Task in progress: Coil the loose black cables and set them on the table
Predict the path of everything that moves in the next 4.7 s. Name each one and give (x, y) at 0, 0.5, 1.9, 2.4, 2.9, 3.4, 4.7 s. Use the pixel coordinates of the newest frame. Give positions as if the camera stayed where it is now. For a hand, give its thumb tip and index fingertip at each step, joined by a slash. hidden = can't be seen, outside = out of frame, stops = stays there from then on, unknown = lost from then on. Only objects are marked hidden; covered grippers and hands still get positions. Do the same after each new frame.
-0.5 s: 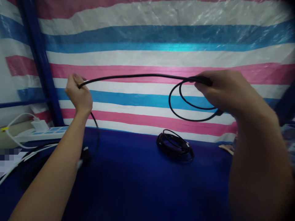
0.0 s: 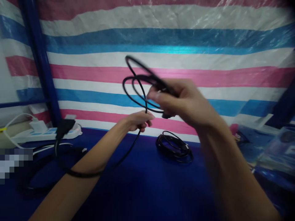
black HDMI cable: (144, 89) (125, 115) (143, 109) (170, 108) (142, 102) (119, 88) (175, 137)
right hand: (150, 95)/(155, 101) (131, 125)/(130, 129) (136, 102)/(142, 113) (167, 107)/(171, 111) (164, 91)/(161, 82) (155, 106)/(148, 101) (173, 133)/(174, 133)

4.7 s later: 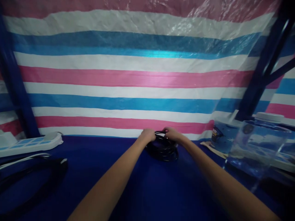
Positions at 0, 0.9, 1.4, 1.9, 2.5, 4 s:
thick black HDMI cable: (30, 183) (30, 183) hidden hidden (138, 173) (156, 208)
right hand: (160, 133)/(161, 133) (160, 126)/(159, 125) (166, 219)/(151, 206) (149, 218)/outside (155, 197)/(154, 193) unknown

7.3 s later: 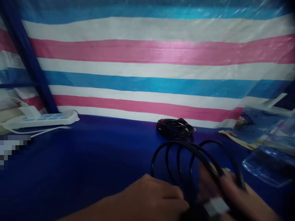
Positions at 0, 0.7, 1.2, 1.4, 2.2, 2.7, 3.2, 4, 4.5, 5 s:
thick black HDMI cable: (196, 175) (176, 160) (165, 157) (170, 166) (166, 163) (173, 172) (176, 167) (190, 157) (181, 175) (181, 114)
left hand: outside (190, 170)/(189, 185) (183, 159)/(191, 176) (186, 176)/(194, 196) (157, 141)/(159, 162) (174, 175)/(157, 185) (173, 164)/(165, 172) (164, 154)/(163, 158) (188, 178)/(178, 171) (172, 113)/(171, 113)

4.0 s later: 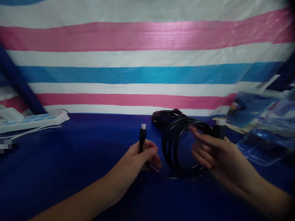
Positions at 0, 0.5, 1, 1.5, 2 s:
thick black HDMI cable: (184, 147) (176, 166) (176, 104) (173, 116) (176, 121)
left hand: (158, 146)/(157, 150) (182, 169)/(173, 162) (166, 104)/(165, 104) (171, 112)/(166, 103) (168, 115)/(168, 106)
right hand: (190, 133)/(189, 133) (174, 147)/(178, 122) (179, 103)/(180, 102) (175, 106)/(175, 108) (174, 111)/(171, 108)

